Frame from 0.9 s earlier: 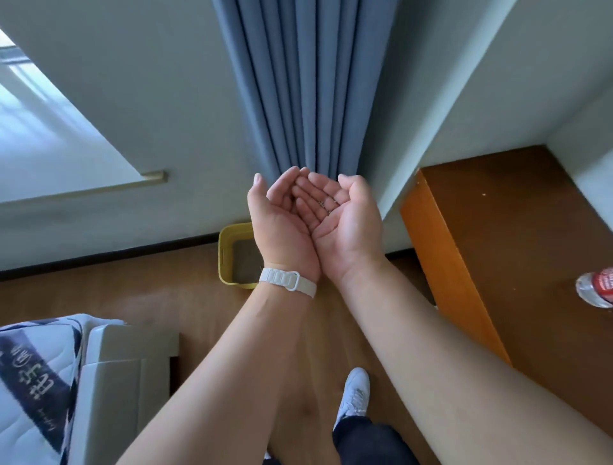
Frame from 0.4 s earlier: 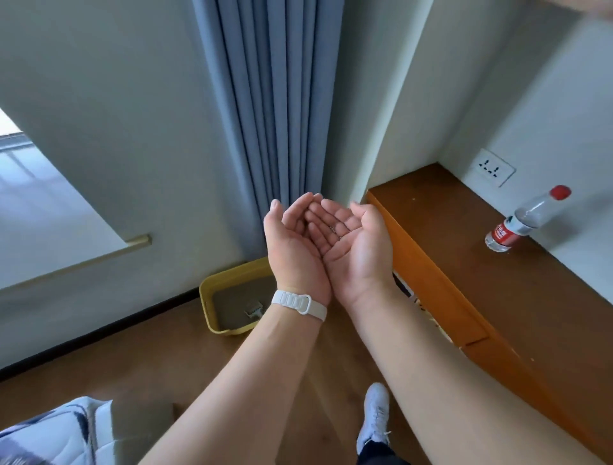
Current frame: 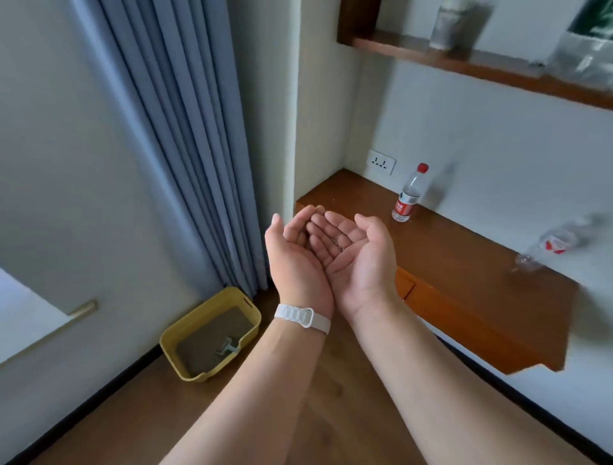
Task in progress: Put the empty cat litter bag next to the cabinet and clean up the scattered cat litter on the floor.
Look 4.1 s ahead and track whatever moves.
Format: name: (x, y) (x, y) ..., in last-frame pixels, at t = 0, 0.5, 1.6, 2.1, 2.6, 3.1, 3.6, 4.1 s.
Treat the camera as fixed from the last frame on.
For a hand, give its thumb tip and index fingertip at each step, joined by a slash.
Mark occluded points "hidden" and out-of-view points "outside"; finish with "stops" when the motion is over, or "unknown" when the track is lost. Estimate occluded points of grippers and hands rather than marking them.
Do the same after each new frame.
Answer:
small gray cat litter granules: (334, 240) outside hidden hidden hidden hidden hidden hidden
left hand: (283, 215)/(319, 210) outside unknown
right hand: (354, 218)/(322, 215) outside unknown

